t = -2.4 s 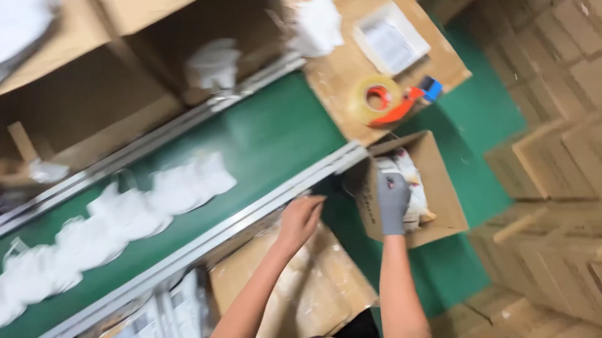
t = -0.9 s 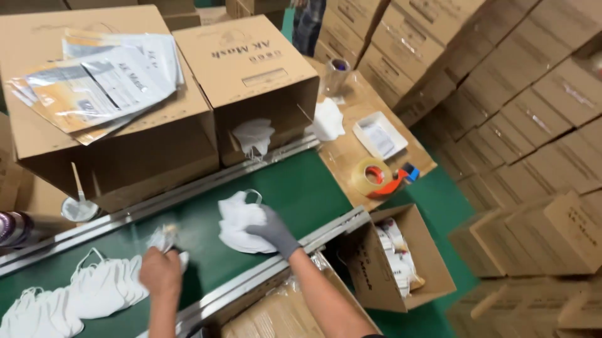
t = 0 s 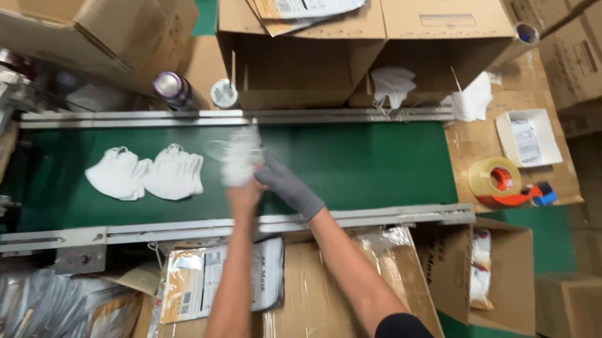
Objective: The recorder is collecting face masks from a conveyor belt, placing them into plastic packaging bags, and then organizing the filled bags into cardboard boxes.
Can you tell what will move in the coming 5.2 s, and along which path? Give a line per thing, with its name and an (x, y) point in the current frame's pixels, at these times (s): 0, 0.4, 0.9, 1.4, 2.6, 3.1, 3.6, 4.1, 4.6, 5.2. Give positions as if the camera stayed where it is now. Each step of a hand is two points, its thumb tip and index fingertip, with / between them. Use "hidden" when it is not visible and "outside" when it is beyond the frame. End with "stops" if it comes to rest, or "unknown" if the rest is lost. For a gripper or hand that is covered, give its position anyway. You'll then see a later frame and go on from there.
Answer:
stack of white face masks: (241, 158) (247, 194) (265, 208) (275, 224) (282, 253) hidden hidden hidden hidden hidden
white and orange mask bag: (195, 284) (195, 284) (195, 284) (211, 279) (281, 206) (285, 244) (287, 264) (279, 264) (328, 275) (328, 275)
stack of white face masks: (174, 174) (174, 174) (174, 174) (174, 174) (174, 174) (174, 174) (174, 174) (174, 174) (174, 174) (298, 150)
left hand: (252, 175)/(251, 174) (245, 200)/(237, 187) (268, 217)/(255, 193) (244, 272)/(241, 272) (262, 268)/(247, 263) (260, 272)/(276, 275) (265, 238)/(262, 232) (260, 224)/(258, 229) (239, 205)/(237, 207) (310, 178)/(309, 177)
right hand: (259, 176)/(262, 155) (273, 192)/(273, 168) (268, 217)/(267, 187) (283, 226)/(284, 212) (285, 250)/(284, 239) (306, 256)/(301, 239) (291, 275)/(304, 270) (305, 286)/(313, 281) (313, 176)/(334, 176) (306, 153)/(309, 147)

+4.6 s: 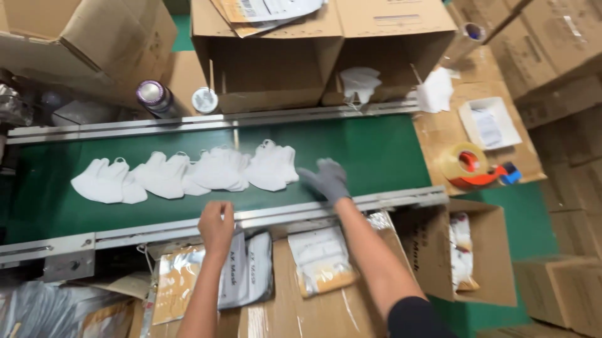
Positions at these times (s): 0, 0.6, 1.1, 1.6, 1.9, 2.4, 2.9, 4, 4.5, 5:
stack of white face masks: (272, 166) (282, 150) (251, 154) (216, 158) (227, 184) (218, 203) (280, 142) (267, 244) (242, 278) (270, 259)
white and orange mask bag: (193, 280) (193, 280) (193, 280) (193, 280) (193, 280) (193, 280) (197, 282) (203, 289) (204, 279) (258, 206)
left hand: (230, 205)/(228, 207) (296, 177)/(294, 176) (275, 176)/(272, 177) (228, 174)/(219, 169) (235, 202)/(217, 179) (232, 211)/(197, 180) (229, 275)/(228, 275) (220, 276)/(218, 274) (210, 283)/(208, 279) (247, 266)/(238, 264)
right hand: (299, 174)/(318, 173) (291, 154)/(294, 149) (265, 157)/(265, 150) (234, 170)/(238, 153) (233, 188)/(229, 159) (236, 213)/(234, 178) (260, 176)/(256, 161) (279, 242)/(282, 222) (254, 268)/(254, 256) (286, 233)/(283, 223)

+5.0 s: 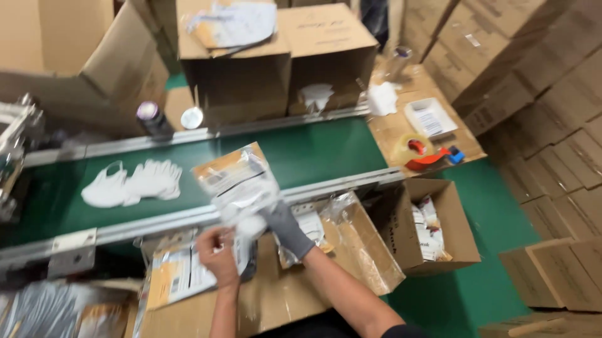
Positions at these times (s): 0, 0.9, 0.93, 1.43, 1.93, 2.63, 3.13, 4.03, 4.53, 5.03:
white and orange mask bag: (239, 185) (261, 252) (264, 252) (252, 242) (319, 224) (296, 255) stops
stack of white face masks: (153, 180) (153, 180) (153, 180) (153, 180) (153, 180) (153, 180) (198, 131) (220, 130) (269, 157) (304, 162)
left hand: (231, 230)/(224, 230) (244, 227)/(244, 226) (245, 227)/(245, 227) (222, 212)/(221, 213) (234, 232)/(236, 232) (166, 186)/(161, 182) (189, 180)/(189, 181) (209, 191)/(209, 188) (256, 186)/(239, 181) (262, 223)/(243, 190)
right hand: (263, 205)/(261, 201) (268, 243)/(271, 230) (269, 242)/(273, 233) (280, 256)/(280, 257) (335, 226)/(331, 218) (224, 174)/(242, 174) (224, 158)/(227, 155) (245, 162)/(246, 155) (280, 187)/(282, 178) (297, 178)/(298, 173)

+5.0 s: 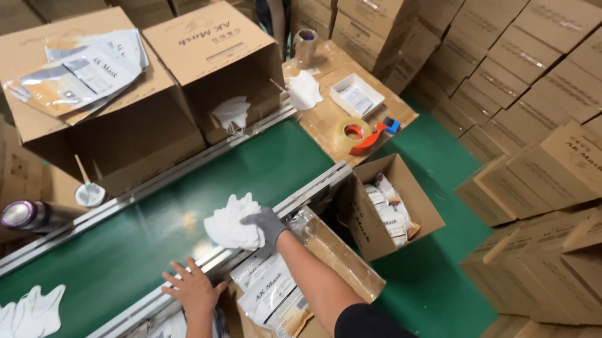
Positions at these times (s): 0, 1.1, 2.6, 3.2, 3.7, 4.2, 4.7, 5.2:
stack of white face masks: (235, 223) (239, 228) (236, 235) (232, 242) (133, 250) (137, 282) (150, 292) (158, 308)
left hand: (225, 284)/(188, 259) (226, 286)/(187, 260) (231, 288)/(188, 265) (187, 244)/(152, 239) (176, 255)/(162, 247) (153, 286)/(140, 280) (174, 294)/(151, 281) outside
right hand: (243, 220)/(243, 211) (244, 221)/(243, 211) (247, 225)/(245, 217) (250, 235)/(249, 225) (177, 237)/(176, 238) (170, 270)/(167, 252) (174, 290)/(159, 259) (182, 294)/(180, 282)

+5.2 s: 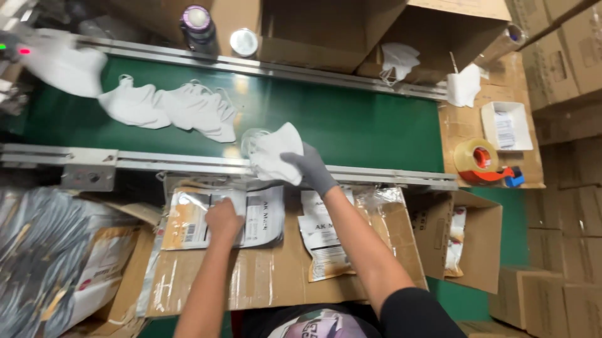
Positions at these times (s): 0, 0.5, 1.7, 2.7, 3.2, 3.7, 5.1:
stack of white face masks: (275, 154) (256, 203) hidden hidden hidden hidden hidden
white and orange mask bag: (202, 219) (218, 215) (317, 200) (328, 263) (265, 214) (334, 213) (327, 209)
stack of white face masks: (199, 111) (199, 111) (199, 111) (199, 111) (199, 111) (199, 111) (289, 102)
left hand: (235, 216)/(228, 212) (247, 216)/(244, 214) (300, 223)/(299, 222) (308, 209)/(304, 208) (239, 178)/(241, 183) (341, 237)/(335, 204) (214, 107)/(203, 106)
right hand: (281, 158)/(280, 148) (269, 201)/(262, 198) (320, 197)/(319, 186) (317, 224)/(314, 214) (315, 258)/(316, 245) (335, 203)/(350, 192) (289, 105)/(290, 94)

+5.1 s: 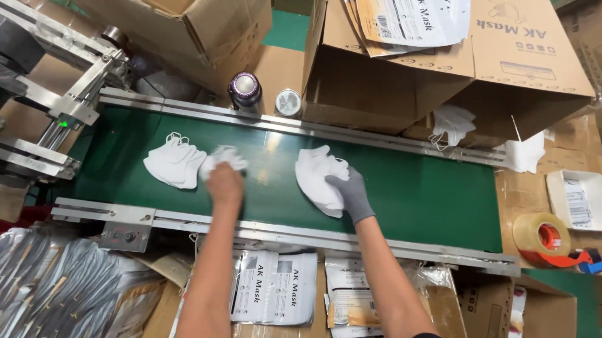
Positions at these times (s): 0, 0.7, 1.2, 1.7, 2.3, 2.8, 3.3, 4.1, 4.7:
stack of white face masks: (322, 178) (326, 205) (286, 185) (299, 235) (293, 250) (304, 234) (323, 255) (334, 244) (312, 298)
left hand: (245, 173)/(234, 171) (269, 175)/(241, 157) (278, 196)/(269, 181) (277, 213)/(263, 197) (287, 207)/(275, 187) (282, 199)/(274, 187) (296, 242)/(290, 204) (300, 222)/(290, 194) (259, 285)/(252, 287)
right hand: (320, 178)/(322, 165) (336, 194)/(335, 178) (306, 191)/(312, 160) (288, 222)/(289, 200) (276, 231)/(288, 190) (283, 225)/(293, 183) (301, 229)/(302, 197) (293, 217)/(302, 185) (303, 241)/(305, 220)

